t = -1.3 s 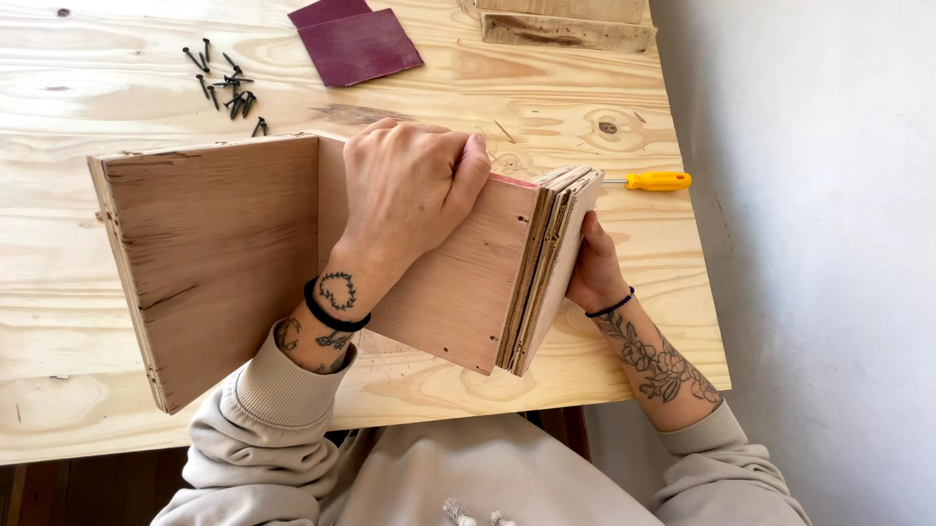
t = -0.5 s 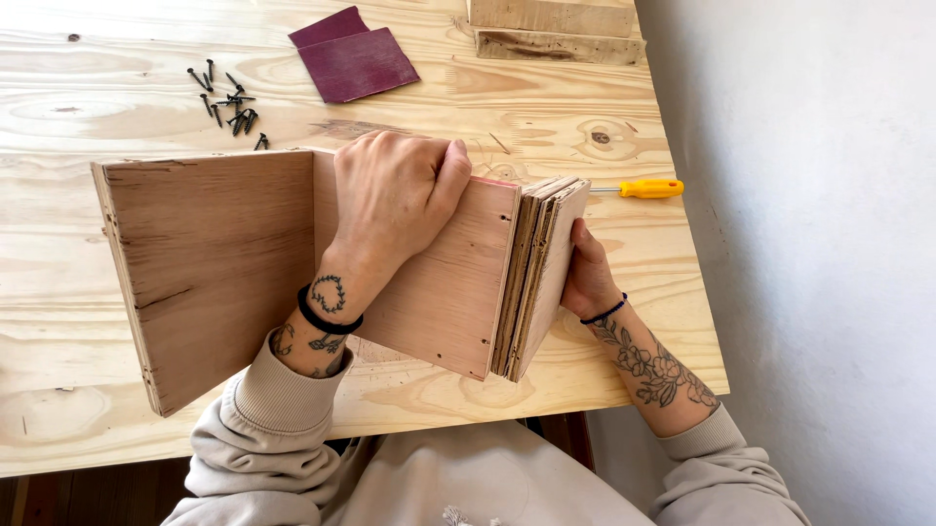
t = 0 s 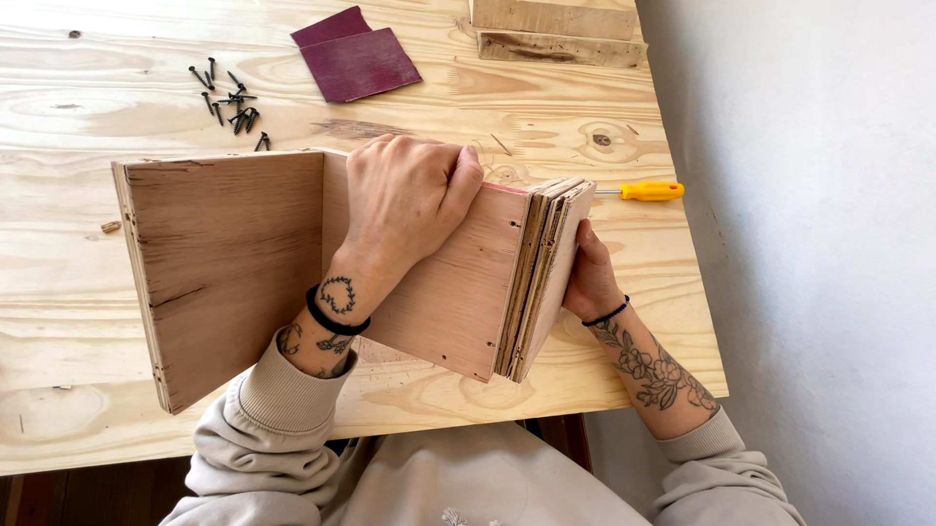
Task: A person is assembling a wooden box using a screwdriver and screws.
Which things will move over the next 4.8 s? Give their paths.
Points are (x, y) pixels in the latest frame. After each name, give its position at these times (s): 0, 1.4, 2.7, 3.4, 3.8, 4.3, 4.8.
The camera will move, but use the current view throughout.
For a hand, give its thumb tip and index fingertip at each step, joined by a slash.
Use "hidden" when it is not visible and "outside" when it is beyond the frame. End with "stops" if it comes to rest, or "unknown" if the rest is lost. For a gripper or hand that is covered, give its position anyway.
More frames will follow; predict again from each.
L-shaped plywood assembly: (320, 266) (368, 244) stops
plywood panel with drilled holes: (524, 275) (530, 261) (522, 212) (526, 202) (555, 209) (576, 213) (584, 197)
pair of plywood panels: (551, 279) (560, 267) (571, 231) (572, 228) (584, 239) (600, 241) (603, 255)
left hand: (469, 152)/(440, 201) (374, 73)/(416, 123) (539, 268)/(527, 256) (544, 275)/(527, 255) (551, 284)/(531, 240) (553, 296)/(522, 237) (533, 296)/(506, 232)
right hand: (583, 213)/(541, 213) (603, 210)/(552, 212) (649, 190)/(600, 167) (657, 190)/(646, 141) (675, 190)/(646, 158) (679, 183)/(652, 164) (681, 191)/(668, 173)

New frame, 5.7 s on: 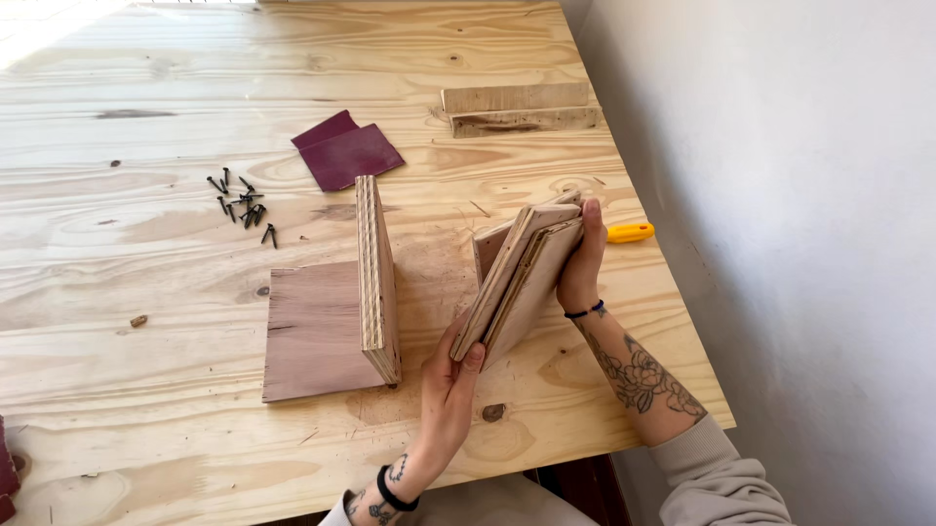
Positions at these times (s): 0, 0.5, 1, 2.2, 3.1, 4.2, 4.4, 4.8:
L-shaped plywood assembly: (355, 308) (355, 308) (355, 308) (355, 308) (400, 294) (510, 251) (484, 256) (456, 255)
plywood panel with drilled holes: (497, 278) (471, 258) (505, 211) (549, 269) (531, 258) (562, 259) (567, 260) (548, 251)
pair of plywood panels: (534, 281) (539, 288) (620, 165) (513, 177) stops
left hand: (477, 345)/(470, 309) (437, 352)/(428, 310) (438, 331)/(446, 294) (498, 426)/(516, 353) (481, 342)/(503, 293) (530, 352)/(538, 360) (544, 355)/(564, 331) (541, 343)/(561, 329)
right hand: (596, 199)/(556, 200) (565, 244)/(558, 222) (626, 129)/(613, 141) (573, 243)/(558, 229) (568, 233)/(539, 227) (564, 239)/(535, 246) (571, 237)/(541, 245) (582, 243)/(566, 236)

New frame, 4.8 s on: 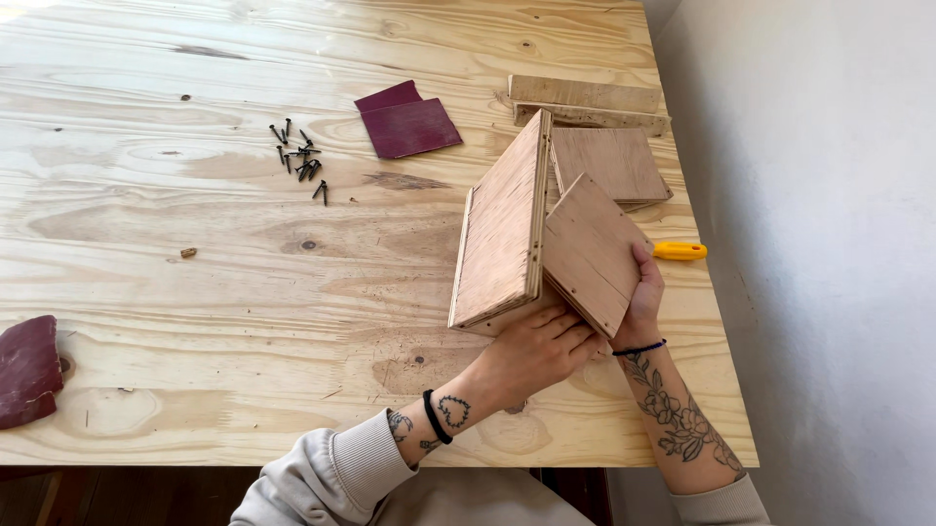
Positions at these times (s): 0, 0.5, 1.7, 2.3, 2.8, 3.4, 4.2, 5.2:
L-shaped plywood assembly: (505, 241) (478, 233) (472, 317) (482, 331) (482, 331) (487, 342) (482, 304) (482, 304)
plywood panel with drilled holes: (594, 254) (626, 249) (665, 216) (564, 188) (540, 189) (354, 250) (369, 361) (409, 326)
left hand: (575, 344)/(599, 334) (554, 305)/(591, 291) (498, 379)/(487, 336) (424, 236)/(403, 168) (415, 227)/(434, 194) (301, 245)/(297, 222) (379, 293)/(385, 278) (347, 195)/(323, 196)
right hand: (632, 252)/(615, 242) (678, 241)/(654, 222) (666, 159)/(632, 199) (613, 197)/(599, 185) (561, 236)/(590, 186) (569, 222)/(528, 278) (550, 173)/(539, 157) (614, 277)/(615, 251)

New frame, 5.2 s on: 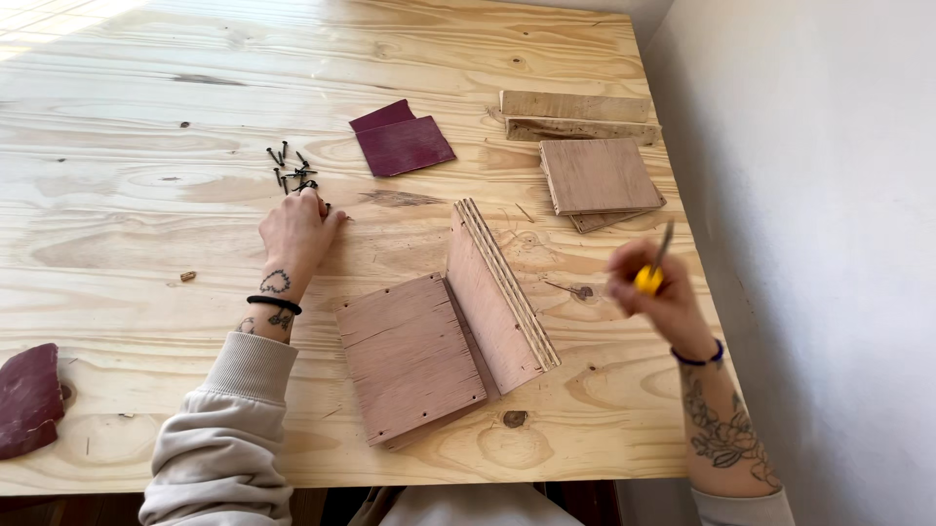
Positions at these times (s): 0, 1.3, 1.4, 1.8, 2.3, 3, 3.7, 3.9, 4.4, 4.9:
L-shaped plywood assembly: (483, 314) (485, 323) (483, 324) (454, 328) (472, 341) (481, 334) stops
yellow-handled screwdriver: (651, 275) (639, 234) (633, 240) (629, 250) (597, 251) (561, 258) (549, 285) (543, 277) (543, 271) (547, 261)
black screw: hidden (532, 239) (529, 243) (524, 255) (515, 261) (510, 251) stops
left hand: (344, 215)/(320, 218) (476, 190)/(507, 231) (472, 193)/(490, 262) (488, 201)/(492, 273) (487, 214)/(504, 263) (488, 208)/(505, 254) (337, 205)/(320, 201) (357, 197)/(351, 188) (485, 233)/(509, 241) (488, 237)/(521, 250)
right hand: (609, 289)/(608, 263) (534, 246)/(537, 231) (533, 256)/(537, 243) (526, 270)/(532, 254) (518, 270)/(524, 260) (519, 242)/(517, 257) (521, 254)/(522, 241) (521, 250)/(519, 252) (517, 255)/(515, 256) (520, 245)/(515, 267)

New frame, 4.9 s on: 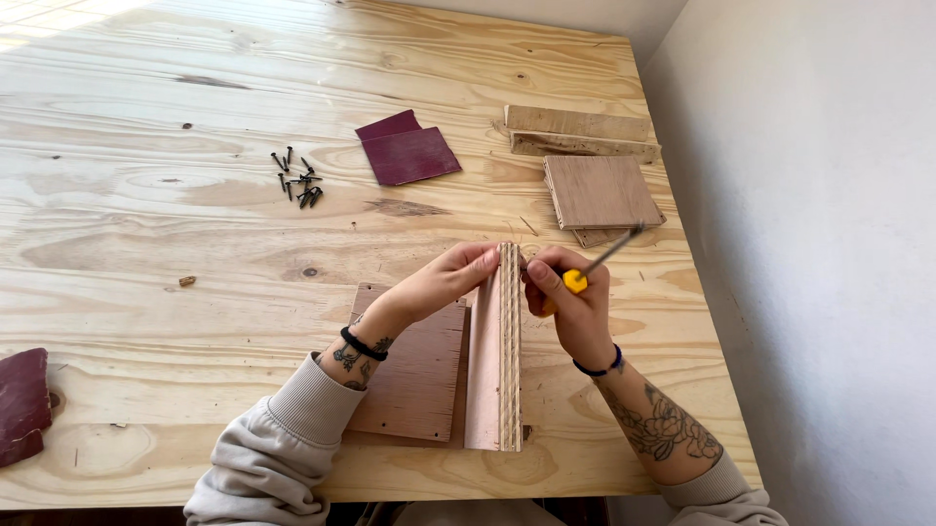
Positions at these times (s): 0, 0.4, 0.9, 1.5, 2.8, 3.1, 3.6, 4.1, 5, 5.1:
yellow-handled screwdriver: (578, 279) (571, 282) (570, 294) (569, 273) (571, 277) (569, 268) (611, 344) (637, 395) (592, 410) (591, 401)
black screw: hidden hidden hidden hidden hidden hidden (528, 297) (543, 387) (531, 390) (531, 391)
left hand: (502, 250)/(532, 264) (499, 256)/(524, 266) (497, 251)/(527, 250) (497, 258)/(522, 253) (498, 260)/(528, 257) (497, 260)/(527, 253) (520, 307)/(519, 308) (502, 418)/(543, 356) (508, 397)/(530, 361) (508, 399)/(530, 360)
right hand: (534, 260)/(527, 281) (530, 262)/(523, 268) (530, 265)/(526, 272) (531, 251)/(521, 285) (527, 258)/(524, 284) (529, 254)/(525, 291) (536, 329)/(536, 280) (556, 392)/(559, 384) (544, 380)/(547, 400) (544, 371)/(553, 412)

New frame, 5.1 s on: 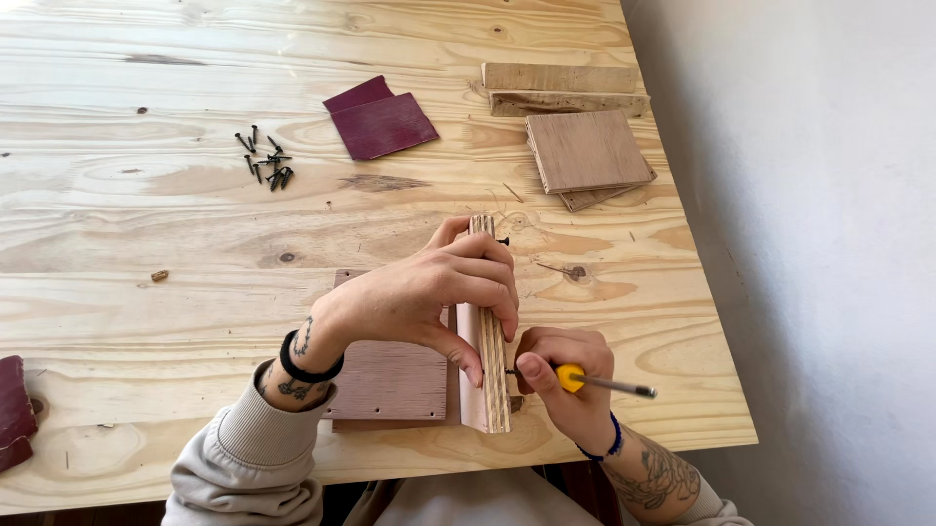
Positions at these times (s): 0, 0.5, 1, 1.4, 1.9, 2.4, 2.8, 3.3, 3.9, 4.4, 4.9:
L-shaped plywood assembly: (481, 333) (478, 331) (479, 330) (479, 328) (481, 327) (466, 322) (464, 328) stops
yellow-handled screwdriver: (573, 378) (581, 404) (585, 375) (584, 399) (570, 348) (679, 397) (612, 410) (637, 427) (622, 425) (628, 415) (619, 412)
black screw: (512, 371) (518, 370) (519, 368) (524, 366) (519, 365) (491, 367) (484, 378) stops
left hand: (482, 385)/(506, 341) (479, 383)/(504, 342) (483, 383)/(505, 338) (485, 383)/(511, 338) (483, 387)/(427, 221) (480, 394)/(445, 347) (471, 394)/(449, 366) stops
right hand: (522, 352)/(536, 391) (529, 373)/(527, 359) (542, 364)/(524, 370) (529, 369)/(530, 357) (535, 343)/(543, 386) (660, 400)/(676, 383) (626, 425)/(636, 416) (653, 446)/(667, 438) (639, 449)/(643, 420) (676, 448)/(665, 390) (649, 433)/(643, 411)

